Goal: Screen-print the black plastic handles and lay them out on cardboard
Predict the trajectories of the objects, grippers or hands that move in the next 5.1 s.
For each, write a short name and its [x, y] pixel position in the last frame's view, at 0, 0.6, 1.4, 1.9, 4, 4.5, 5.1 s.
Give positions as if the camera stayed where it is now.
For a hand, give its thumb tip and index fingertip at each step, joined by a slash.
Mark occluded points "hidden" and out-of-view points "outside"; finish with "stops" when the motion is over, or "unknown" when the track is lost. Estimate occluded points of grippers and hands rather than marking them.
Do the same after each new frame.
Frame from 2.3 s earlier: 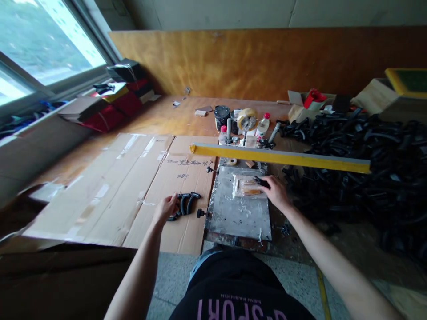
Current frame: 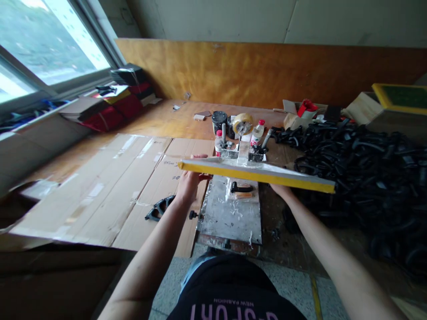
screen-printing frame with yellow edge: [254, 173] [249, 160] stops
bunch of nested black plastic handles: [161, 209] [161, 209] [144, 198] [147, 197] [166, 141] stops
black plastic handle: [242, 188] [190, 218] [147, 206] [144, 203] hidden hidden hidden
black plastic handle: hidden hidden hidden hidden hidden [288, 216] [258, 196]
left hand: [196, 158]/[206, 159] [187, 216]/[199, 221] [145, 208]/[148, 213] [150, 204]/[152, 204] [165, 170]/[158, 166] [160, 206]/[149, 205] [177, 199]/[170, 195]
right hand: [265, 173]/[264, 174] [199, 223]/[195, 219] [165, 210]/[168, 202] [165, 210]/[167, 201] [198, 200]/[195, 199] [296, 223]/[284, 218] [257, 202]/[258, 196]

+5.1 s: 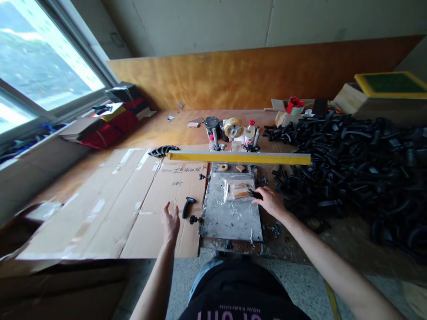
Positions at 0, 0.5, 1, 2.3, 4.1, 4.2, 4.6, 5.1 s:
screen-printing frame with yellow edge: [239, 157] [239, 157] [236, 199] [236, 201] [240, 184] [237, 202] stops
small ink squeegee: [236, 152] [236, 152] [236, 152] [232, 158] [227, 155] [227, 155] [228, 172] [229, 189]
black plastic handle: [256, 195] [233, 188] hidden hidden hidden hidden [180, 206] [180, 206]
left hand: [177, 206]/[170, 202] [187, 181]/[187, 177] [199, 184]/[205, 186] [198, 187]/[205, 187] [188, 171]/[202, 173] [195, 186]/[204, 186] [208, 204]/[205, 197] [207, 204]/[205, 197]
right hand: [255, 200]/[255, 194] [231, 193]/[230, 186] [266, 168]/[265, 165] [242, 160]/[241, 150] [244, 189]/[242, 185] unknown

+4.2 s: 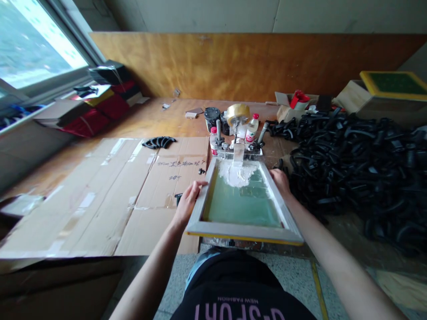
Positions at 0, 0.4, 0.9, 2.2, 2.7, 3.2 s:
screen-printing frame with yellow edge: [242, 200] [237, 201] [237, 201] [259, 157] [259, 157] [243, 200]
small ink squeegee: [238, 154] [236, 169] [236, 187] [241, 142] stops
black plastic handle: hidden hidden hidden [273, 182] [241, 184] hidden
left hand: [199, 183]/[206, 183] [210, 200]/[206, 193] [209, 200]/[206, 193] [176, 201]/[179, 214] [188, 171]/[193, 177] [200, 184]/[207, 183]

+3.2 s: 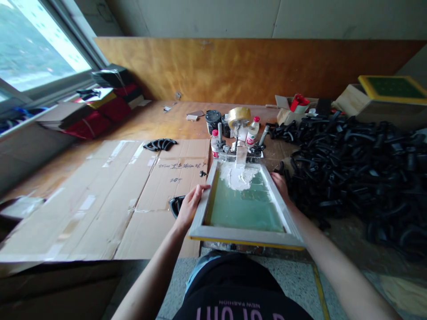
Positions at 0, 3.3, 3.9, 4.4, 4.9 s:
screen-printing frame with yellow edge: [244, 203] [242, 202] [238, 204] [238, 204] [259, 166]
small ink squeegee: [242, 156] [242, 156] [238, 188] [235, 178] [244, 147]
left hand: [202, 187]/[209, 185] [201, 191]/[208, 190] [210, 205]/[208, 199] [210, 204]/[207, 197] [197, 159]/[207, 158]

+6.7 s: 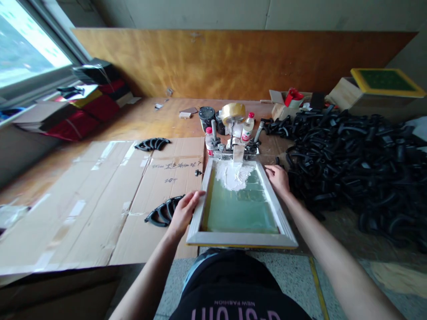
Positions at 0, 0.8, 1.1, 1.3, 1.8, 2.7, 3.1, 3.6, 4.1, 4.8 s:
screen-printing frame with yellow edge: [240, 202] [236, 201] [236, 203] [239, 203] [259, 157] [259, 157] [259, 156] [247, 185] [245, 196] [237, 200]
small ink squeegee: [238, 155] [234, 181] [231, 177] [237, 155] [238, 143] [238, 143] [238, 143] [238, 143] [238, 143] [232, 187]
black plastic handle: hidden hidden hidden hidden [238, 185] [148, 227] stops
black plastic handle: hidden hidden hidden hidden hidden [276, 184] [232, 186] hidden hidden hidden
left hand: [197, 188]/[204, 188] [207, 204]/[205, 197] [207, 204]/[204, 196] [198, 195]/[203, 191] [201, 169]/[207, 167] [161, 219]/[159, 234] [182, 157]/[194, 160] [187, 173]/[201, 174] [195, 185]/[203, 189] [208, 204]/[206, 198]
right hand: [265, 170]/[261, 165] [238, 185]/[235, 187] [233, 182]/[230, 180] [240, 157]/[237, 144] [245, 188]/[244, 185] [277, 187]/[275, 184] [233, 189]/[234, 190] unknown

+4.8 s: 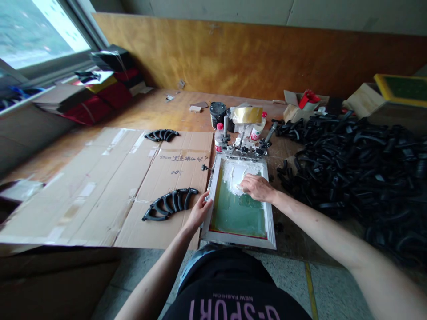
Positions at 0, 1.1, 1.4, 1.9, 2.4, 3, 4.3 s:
screen-printing frame with yellow edge: [240, 199] [270, 165] [271, 151] stops
small ink squeegee: [242, 186] [248, 144] hidden hidden hidden hidden hidden
black plastic handle: [175, 201] [175, 201] [175, 201] [175, 201] [175, 201] [171, 191] [170, 192]
black plastic handle: [169, 203] [169, 203] [169, 203] [169, 203] [169, 203] [169, 203] [164, 191]
black plastic handle: [161, 207] [161, 207] [161, 207] [161, 207] [161, 207] [161, 207] [150, 189]
black plastic handle: [152, 214] [152, 214] [152, 214] [152, 214] [152, 214] [152, 214] [140, 189]
black plastic handle: hidden [245, 185] [240, 186] [149, 232] [132, 227] [112, 203] [104, 185]
left hand: [213, 200]/[211, 193] [202, 153]/[213, 153] [219, 184]/[225, 186] [159, 224]/[170, 228] [151, 225]/[157, 233] [141, 207]/[145, 214] [145, 195]/[146, 193]

